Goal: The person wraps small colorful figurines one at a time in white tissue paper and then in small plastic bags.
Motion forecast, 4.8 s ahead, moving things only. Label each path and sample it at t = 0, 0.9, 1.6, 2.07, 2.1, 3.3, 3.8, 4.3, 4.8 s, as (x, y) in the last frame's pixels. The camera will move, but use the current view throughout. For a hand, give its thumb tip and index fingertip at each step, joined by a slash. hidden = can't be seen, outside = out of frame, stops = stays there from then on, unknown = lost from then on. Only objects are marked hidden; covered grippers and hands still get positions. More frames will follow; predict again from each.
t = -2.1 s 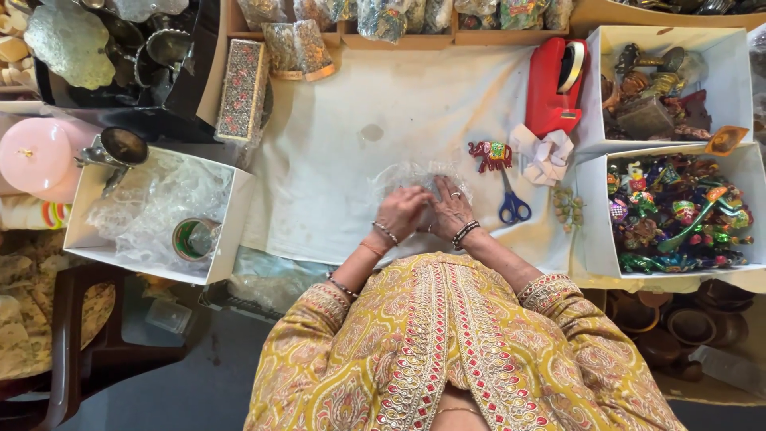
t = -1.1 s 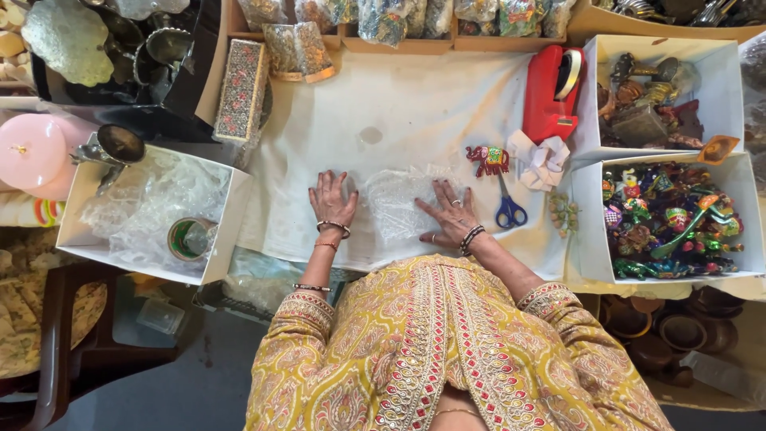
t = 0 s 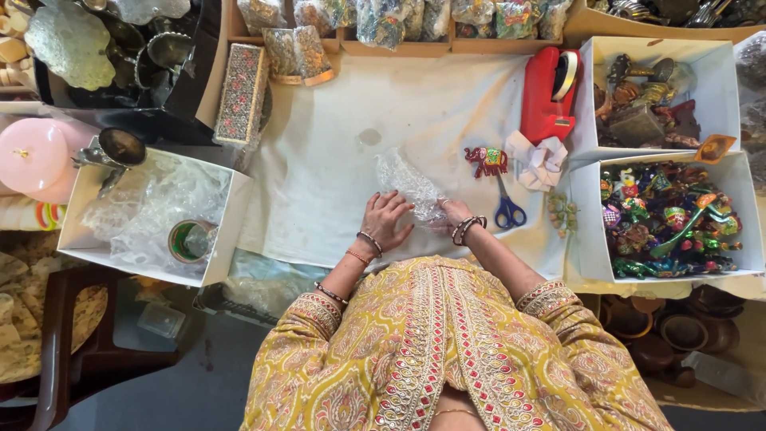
clear bubble wrap sheet: (410, 187) (394, 184) (414, 192) (419, 193) (420, 193) (429, 189) (427, 196) (424, 187) (418, 197)
left hand: (410, 221)/(411, 207) (390, 185)/(410, 177) (391, 206)/(388, 204) (390, 195)/(387, 184) (396, 194)/(395, 183) (418, 206)/(413, 185) (411, 224)/(419, 190) (428, 224)/(413, 188) (394, 189)/(395, 176)
right hand: (439, 199)/(433, 204) (431, 182)/(431, 177) (447, 186)/(453, 190) (447, 188)/(460, 186) (447, 188)/(460, 186) (470, 188)/(464, 179) (449, 205)/(437, 196) (425, 214)/(420, 188) (418, 239)/(411, 196)

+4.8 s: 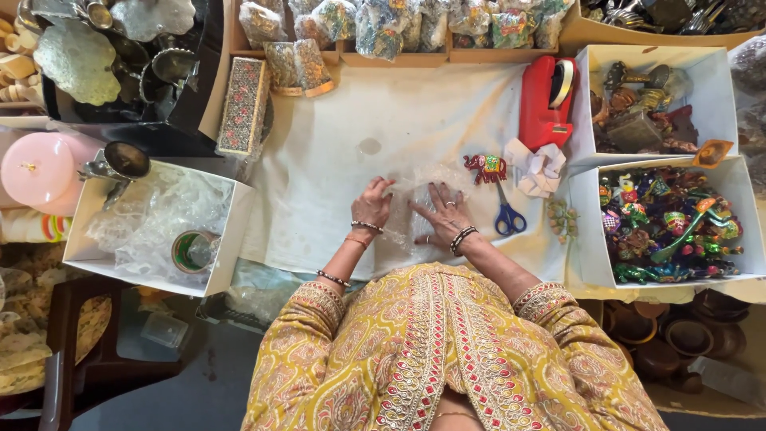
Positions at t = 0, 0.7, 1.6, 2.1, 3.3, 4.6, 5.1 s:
clear bubble wrap sheet: (415, 204) (415, 203) (426, 203) (424, 196) (432, 193) (433, 187) (421, 191)
red and green elephant figurine: (486, 166) (486, 166) (486, 166) (484, 169) (429, 193) (432, 201) (423, 200)
left hand: (392, 196)/(393, 183) (396, 184)/(392, 188) (421, 237)/(427, 196) (422, 240)/(433, 206) (419, 227)/(402, 172) (415, 221)/(419, 191) (417, 249)/(425, 239)
right hand: (416, 245)/(409, 202) (419, 248)/(410, 206) (431, 217)/(428, 204) (479, 186)/(492, 157) (430, 205)/(439, 181) (423, 216)/(438, 190) (426, 211)/(430, 187)

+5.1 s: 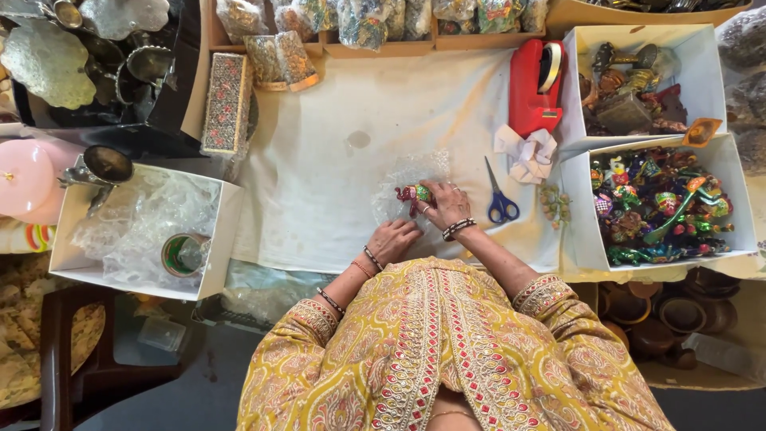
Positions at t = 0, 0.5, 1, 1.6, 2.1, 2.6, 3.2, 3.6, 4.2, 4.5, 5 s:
clear bubble wrap sheet: (413, 186) (418, 183) (414, 187) (415, 186) (420, 183) (422, 185) (430, 191) (429, 190) (422, 191) stops
left hand: (411, 244)/(419, 234) (416, 192)/(420, 189) (412, 231)/(411, 230) (412, 204)/(413, 201) (418, 197)/(414, 192) (413, 178)/(408, 168) (419, 195)/(417, 196) (416, 205)/(418, 202) (414, 207)/(418, 205) (412, 212)/(416, 203) (413, 216)/(417, 199)
right hand: (419, 205)/(422, 181) (426, 195)/(422, 186) (420, 211)/(422, 185) (424, 200)/(420, 185) (422, 198)/(423, 184) (423, 198)/(423, 184) (425, 198)/(445, 179) (428, 201)/(441, 179) (434, 204)/(424, 195) stops

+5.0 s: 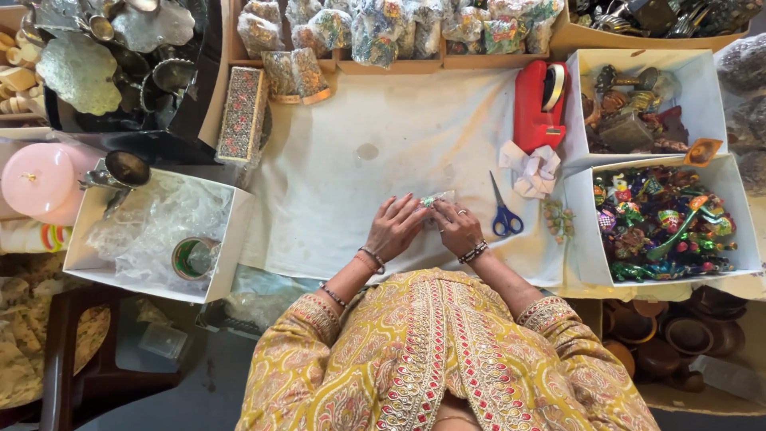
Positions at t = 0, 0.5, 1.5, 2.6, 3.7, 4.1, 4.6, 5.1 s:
clear bubble wrap sheet: (431, 201) (437, 197) (427, 177) (434, 183) (433, 180) stops
red and green elephant figurine: (427, 202) (431, 199) (422, 179) stops
strip of clear tape: hidden hidden hidden hidden (558, 110) (556, 131) (554, 149) (435, 185)
left hand: (420, 224)/(425, 208) (425, 225)/(432, 197) (419, 205)/(424, 186) stops
right hand: (439, 218)/(432, 208) (441, 221)/(433, 206) (444, 206)/(433, 186) (560, 135)/(564, 129) (558, 117)/(556, 120) (557, 134)/(556, 140) (557, 156)/(560, 153) (437, 184)/(438, 183)

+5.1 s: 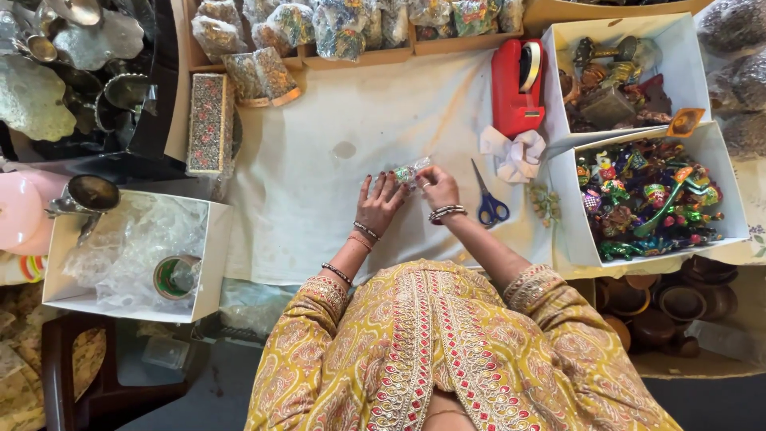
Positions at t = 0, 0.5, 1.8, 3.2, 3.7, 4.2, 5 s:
left hand: (399, 197)/(405, 181) (399, 197)/(402, 183) (375, 197)/(377, 176) (403, 181)/(399, 169) (406, 186)/(395, 165) (403, 192)/(398, 175) (405, 192)/(396, 174)
right hand: (418, 176)/(418, 175) (411, 187)/(420, 184) (416, 188)/(406, 181) (410, 185)/(412, 184) (411, 185)/(413, 182) (410, 190)/(415, 180) (412, 194)/(414, 186)

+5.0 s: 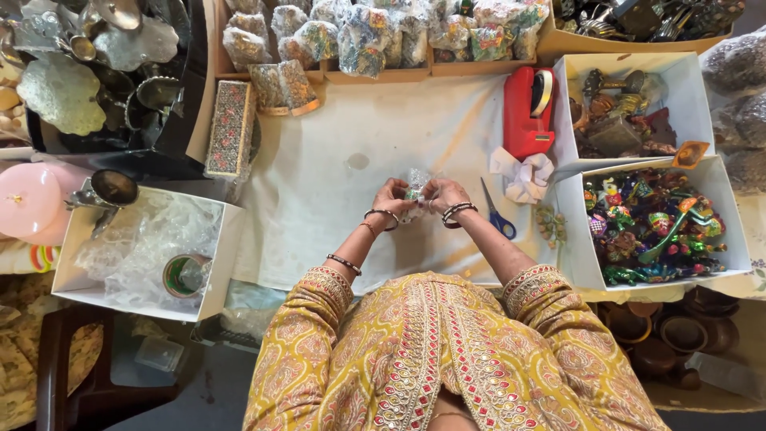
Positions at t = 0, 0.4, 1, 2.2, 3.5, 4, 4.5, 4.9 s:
left hand: (415, 204)/(406, 186) (413, 199)/(407, 183) (415, 196)/(410, 182) (408, 186)/(406, 185) (416, 205)/(409, 193) (409, 198)/(409, 189) stops
right hand: (421, 204)/(424, 197) (422, 205)/(426, 199) (418, 196)/(425, 194) (419, 198)/(426, 196) (417, 196)/(421, 199) (429, 195)/(434, 193) (422, 191)/(420, 186) (490, 159)/(488, 159)

